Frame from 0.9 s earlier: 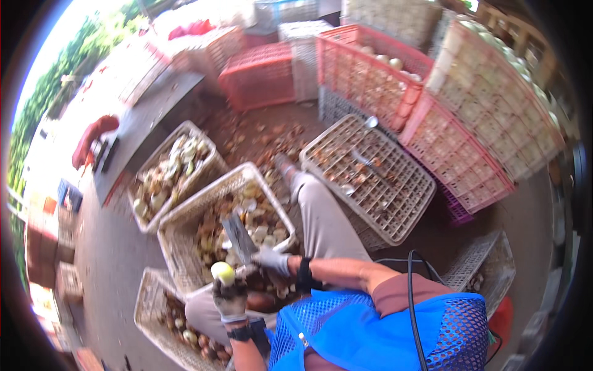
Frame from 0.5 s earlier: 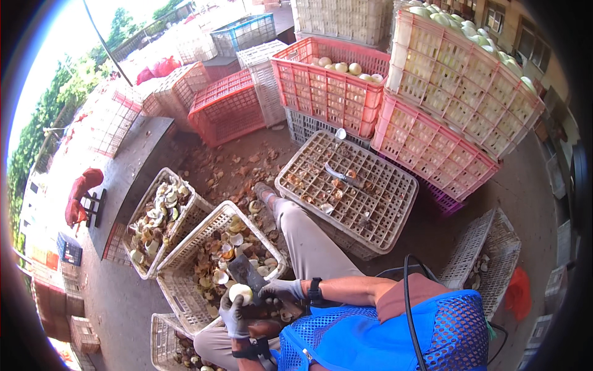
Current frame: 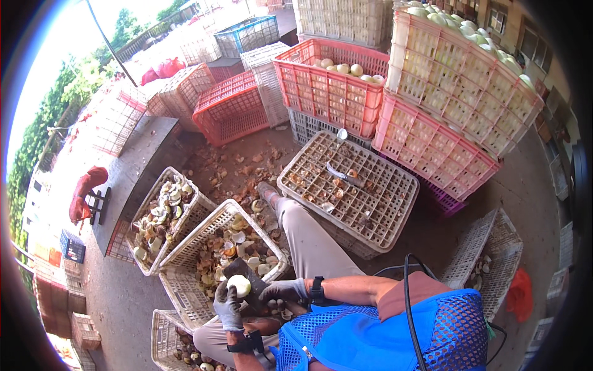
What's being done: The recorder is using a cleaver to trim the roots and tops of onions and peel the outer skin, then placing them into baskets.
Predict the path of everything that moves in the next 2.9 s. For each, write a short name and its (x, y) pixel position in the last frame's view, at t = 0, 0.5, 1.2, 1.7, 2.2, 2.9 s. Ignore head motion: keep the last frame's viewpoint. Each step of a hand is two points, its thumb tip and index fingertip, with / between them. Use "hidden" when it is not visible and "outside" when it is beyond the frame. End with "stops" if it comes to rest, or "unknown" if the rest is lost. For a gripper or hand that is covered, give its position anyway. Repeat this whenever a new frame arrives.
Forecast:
wide-bladed steel cleaver: (246, 275) (269, 211) (234, 229) (229, 266) (238, 262) (237, 276)
peeled white onion: (238, 286) (257, 201) hidden hidden hidden hidden
left hand: (232, 286)/(228, 282) (233, 280)/(230, 273) (185, 336)/(183, 329) outside/(209, 370) outside (219, 363)/(208, 364)
right hand: (262, 299)/(264, 304) (269, 225)/(272, 225) (239, 251)/(239, 255) (237, 271)/(238, 272) (244, 266)/(247, 268) (247, 282)/(249, 281)

